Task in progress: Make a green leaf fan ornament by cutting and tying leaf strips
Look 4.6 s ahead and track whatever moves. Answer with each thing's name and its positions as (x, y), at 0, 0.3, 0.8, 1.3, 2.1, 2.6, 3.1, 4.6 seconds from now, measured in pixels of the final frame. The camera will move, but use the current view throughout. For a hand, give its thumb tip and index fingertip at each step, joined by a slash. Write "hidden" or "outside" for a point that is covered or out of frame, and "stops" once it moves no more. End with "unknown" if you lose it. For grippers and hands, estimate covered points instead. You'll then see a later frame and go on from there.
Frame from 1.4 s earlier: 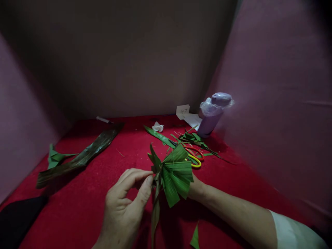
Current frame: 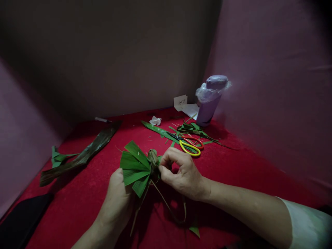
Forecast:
green leaf fan with brown tie strip: (145, 168) (145, 170) (145, 170) (145, 170) (137, 167) (132, 165) (141, 165) (141, 168)
left hand: (151, 169)/(152, 165) (151, 170)/(147, 171) (153, 177)/(147, 174) (152, 173)/(149, 166) (140, 164)/(140, 161) (134, 163)/(134, 150) (150, 166)/(145, 148) (147, 166)/(148, 152)
right hand: (164, 167)/(166, 171) (163, 168)/(165, 172) (160, 169)/(161, 174) (159, 170)/(158, 173) (168, 152)/(158, 148) (191, 146)/(169, 150) (168, 156)/(167, 137) (165, 160)/(163, 160)

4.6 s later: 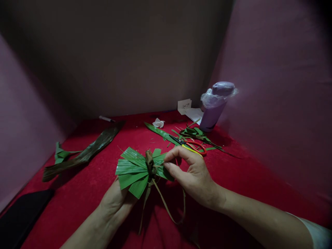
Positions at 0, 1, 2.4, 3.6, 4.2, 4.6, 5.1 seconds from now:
green leaf fan with brown tie strip: (144, 171) (144, 170) (153, 174) (152, 170) (148, 175) (150, 173) (152, 172)
left hand: (150, 169)/(151, 155) (151, 169)/(151, 158) (153, 180)/(159, 177) (151, 180)/(157, 188) (151, 182)/(156, 174) (151, 181)/(158, 177) (153, 179)/(155, 183)
right hand: (169, 164)/(166, 165) (165, 166)/(167, 168) (160, 174)/(163, 177) (159, 181)/(158, 182) (161, 178)/(160, 181) (162, 178)/(161, 180) (162, 179)/(161, 183)

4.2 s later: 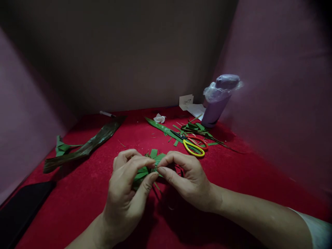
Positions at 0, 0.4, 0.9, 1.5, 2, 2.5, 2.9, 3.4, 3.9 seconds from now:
green leaf fan with brown tie strip: (148, 167) (150, 165) (152, 163) (151, 162) (151, 164) (147, 169) (150, 166) (149, 167) (155, 158)
left hand: (151, 173)/(156, 166) (151, 173)/(158, 168) (153, 171)/(155, 175) (153, 174)/(154, 181) (149, 170)/(154, 171) (153, 172)/(154, 166) (148, 170)/(151, 171) (148, 168)/(152, 164) (107, 145)/(100, 142)
right hand: (161, 170)/(160, 173) (162, 169)/(162, 172) (162, 171)/(162, 174) (161, 175)/(159, 177) (162, 170)/(160, 171) (162, 170)/(160, 171) (163, 168)/(161, 170) (156, 169)/(157, 167) (164, 155)/(165, 158)

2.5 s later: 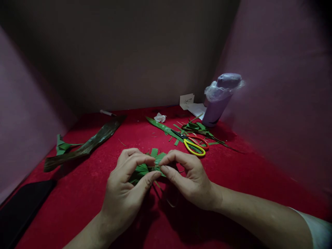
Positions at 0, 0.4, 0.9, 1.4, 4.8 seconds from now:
green leaf fan with brown tie strip: (148, 168) (151, 165) (150, 167) (156, 157) (130, 156)
left hand: (154, 171)/(155, 165) (149, 169)/(152, 170) (149, 167)/(153, 163) (108, 144)/(101, 141) (137, 155)/(139, 152)
right hand: (163, 169)/(161, 170) (164, 168)/(162, 169) (157, 169)/(158, 166) (164, 154)/(166, 157) (151, 144)/(133, 132)

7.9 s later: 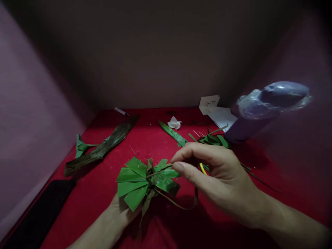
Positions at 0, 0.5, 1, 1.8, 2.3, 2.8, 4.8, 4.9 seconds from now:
green leaf fan with brown tie strip: (146, 181) (143, 179) (145, 180) (147, 181) (145, 179) (137, 183) (145, 182) (145, 183)
left hand: (142, 172)/(144, 165) (141, 172)/(146, 156) (143, 175)/(149, 160) (144, 173)/(151, 163) (147, 171)/(152, 160) unknown
right hand: (178, 164)/(174, 170) (181, 169)/(181, 176) (177, 173)/(177, 180) (174, 175)/(173, 177) (176, 170)/(162, 173) (168, 186)/(157, 185) (164, 175)/(155, 176) (163, 175)/(156, 176)

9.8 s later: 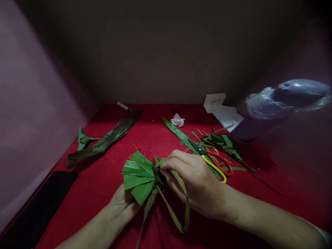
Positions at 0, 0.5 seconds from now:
left hand: (152, 172)/(155, 160) (152, 173)/(146, 173)

